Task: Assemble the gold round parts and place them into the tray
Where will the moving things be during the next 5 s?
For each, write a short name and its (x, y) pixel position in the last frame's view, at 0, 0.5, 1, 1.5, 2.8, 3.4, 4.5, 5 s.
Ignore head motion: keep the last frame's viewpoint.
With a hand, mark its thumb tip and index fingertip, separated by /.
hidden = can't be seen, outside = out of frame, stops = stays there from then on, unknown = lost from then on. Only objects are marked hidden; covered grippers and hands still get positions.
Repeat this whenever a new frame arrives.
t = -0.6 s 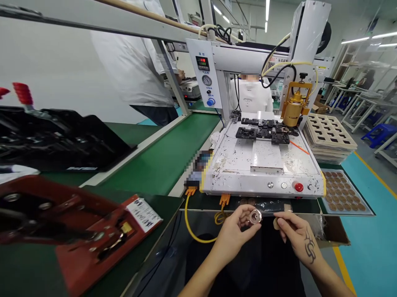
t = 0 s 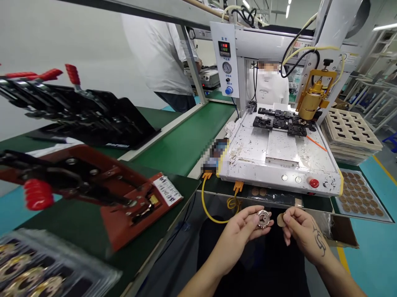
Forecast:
gold round ring part: (263, 219) (265, 223) (267, 226) (266, 223) (235, 224) (198, 207) (144, 204) (103, 231)
gold round ring part: (143, 212) (143, 212) (143, 212) (143, 212) (143, 212) (143, 212) (127, 215) outside
small brown disc: (281, 219) (274, 223) (268, 226) (266, 223) (237, 222) (207, 200) (154, 199) (122, 221)
red toggle press lever: (38, 195) (38, 195) (38, 195) (38, 195) (38, 195) (47, 195) outside outside
left hand: (261, 215)/(266, 210) (261, 223)/(267, 211) (264, 226)/(271, 213) (269, 232)/(270, 215) (239, 223)/(241, 223) (78, 197)/(38, 245) (133, 222)/(130, 220) unknown
right hand: (283, 215)/(284, 222) (278, 218)/(281, 227) (272, 221)/(275, 232) (271, 223)/(275, 233) (243, 232)/(230, 216) (207, 210)/(202, 196) (156, 208)/(150, 203) (114, 212)/(137, 204)

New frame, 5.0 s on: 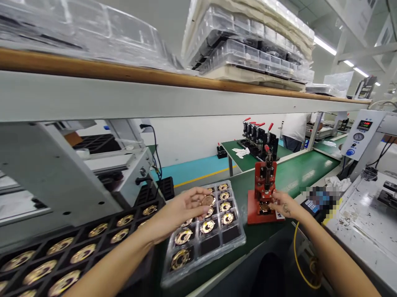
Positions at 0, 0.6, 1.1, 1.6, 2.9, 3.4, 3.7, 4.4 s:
gold round ring part: (208, 200) (100, 265) (128, 274) hidden hidden hidden hidden hidden
gold round ring part: (181, 259) (181, 259) (181, 259) (182, 258) outside hidden hidden outside
red toggle press lever: (267, 149) (276, 170) (274, 179) stops
left hand: (213, 206)/(211, 196) (105, 264)/(106, 264) (130, 277)/(131, 286) (181, 262)/(188, 256) outside outside outside outside
right hand: (267, 199)/(272, 202) (280, 167)/(268, 167) (300, 238)/(292, 220) (325, 268)/(316, 251) outside unknown

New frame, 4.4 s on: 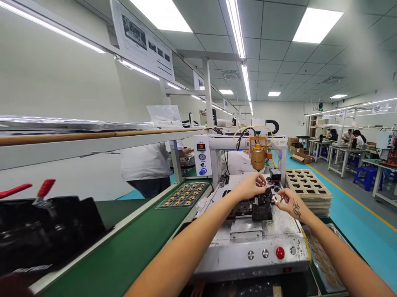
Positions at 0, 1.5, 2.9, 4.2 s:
gold round ring part: (277, 199) (255, 195) stops
gold round ring part: (261, 181) outside outside outside
clear film strip with brown discs: (242, 290) (242, 290) outside (237, 296)
left hand: (267, 189)/(266, 185) outside outside outside
right hand: (275, 203)/(277, 198) (295, 252)/(302, 252) outside outside

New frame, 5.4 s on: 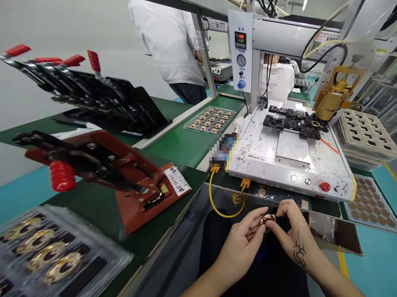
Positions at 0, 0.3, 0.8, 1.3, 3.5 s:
gold round ring part: (154, 199) (154, 199) (154, 199) (154, 199) outside
gold round ring part: (268, 219) (266, 213) (248, 224) (218, 220) (10, 264)
small brown disc: (269, 218) (266, 210) (251, 219) (232, 203) hidden
red toggle press lever: (62, 176) (62, 176) (62, 176) (71, 182) (34, 93)
left hand: (266, 226)/(270, 209) (262, 220)/(259, 199) (253, 219)/(251, 219) (97, 180)/(88, 210) outside
right hand: (271, 220)/(274, 221) (267, 213)/(269, 218) (255, 231)/(244, 213) (236, 214)/(228, 201) outside

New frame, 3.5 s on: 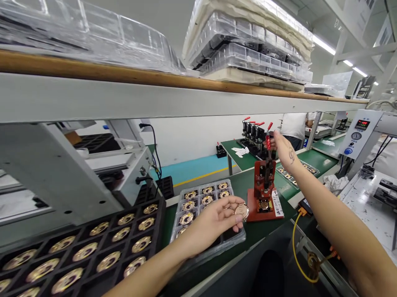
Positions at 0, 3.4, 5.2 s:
red toggle press lever: (269, 143) (273, 179) (273, 179)
clear plastic tray of gold rings: (205, 216) (205, 216) (207, 230)
clear plastic tray of gold rings: (299, 171) hidden (276, 261)

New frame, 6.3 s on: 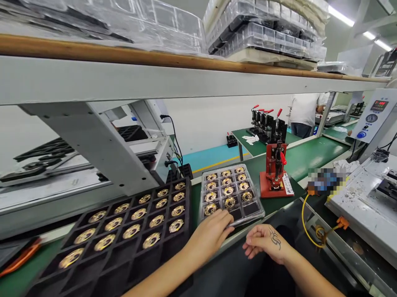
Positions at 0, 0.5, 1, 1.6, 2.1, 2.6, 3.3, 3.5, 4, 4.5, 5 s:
gold round ring part: outside outside outside outside outside outside outside outside (379, 231) (352, 256) (347, 251)
gold round ring part: (247, 196) (247, 196) (244, 191) (391, 231) outside hidden outside outside outside stops
clear plastic tray of gold rings: (228, 196) (230, 191) (275, 177) stops
clear film strip with brown discs: hidden hidden hidden hidden outside outside outside outside outside (390, 265) (380, 266)
left hand: (230, 225)/(230, 227) (233, 216)/(231, 219) (245, 190)/(245, 188) (374, 231)/(369, 235) outside outside outside outside (383, 239)/(392, 232) (353, 265)/(359, 255) (346, 261)/(350, 254)
right hand: (246, 240)/(248, 240) (276, 248)/(275, 253) (303, 255)/(297, 260) (365, 237)/(362, 220) outside outside outside outside outside outside/(394, 273) (355, 251)/(352, 242)

